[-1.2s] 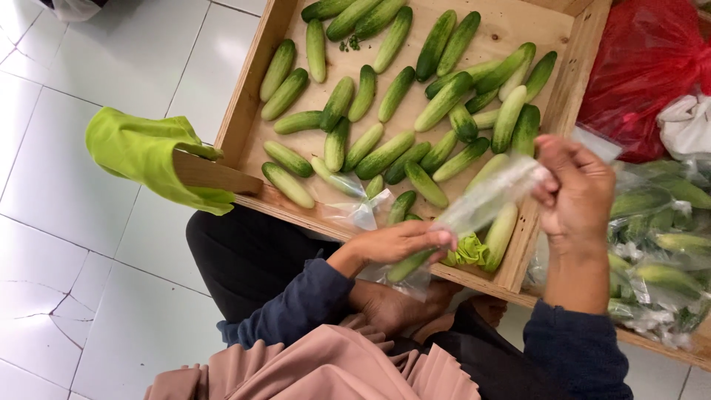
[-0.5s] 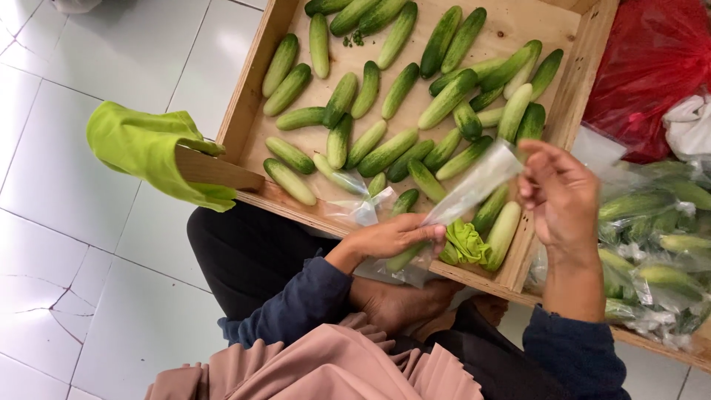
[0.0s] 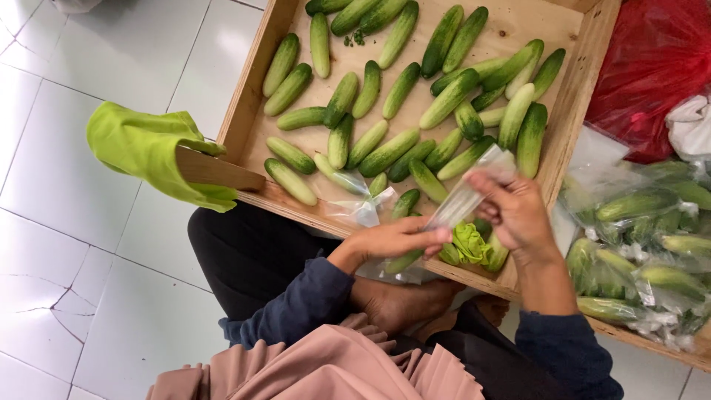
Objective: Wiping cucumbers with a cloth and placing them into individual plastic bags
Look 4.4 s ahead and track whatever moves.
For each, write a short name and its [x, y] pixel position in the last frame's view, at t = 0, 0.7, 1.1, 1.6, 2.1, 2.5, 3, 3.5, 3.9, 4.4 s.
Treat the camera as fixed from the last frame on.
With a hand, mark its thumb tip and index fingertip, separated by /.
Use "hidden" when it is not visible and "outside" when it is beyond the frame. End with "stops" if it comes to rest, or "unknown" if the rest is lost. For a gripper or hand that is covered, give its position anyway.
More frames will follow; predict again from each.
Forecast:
clear plastic bag with a cucumber: [435, 226] [429, 225] [438, 228] [429, 174] [402, 178] [426, 226] [419, 215] [407, 223] [406, 217] [405, 234]
left hand: [451, 235]/[437, 252] [440, 223]/[437, 239] [445, 225]/[446, 244] [424, 174]/[432, 188] [398, 163]/[408, 177] [441, 219]/[443, 233] [432, 210]/[424, 228] [420, 220]/[405, 235] [422, 210]/[409, 226] [424, 222]/[423, 234]
right hand: [475, 176]/[473, 172] [444, 202]/[434, 201] [495, 163]/[489, 166] [409, 214]/[437, 162] [428, 209]/[425, 199] [467, 179]/[465, 175] [517, 178]/[515, 160] [463, 191]/[476, 199] [455, 196]/[453, 164] [434, 239]/[444, 252]

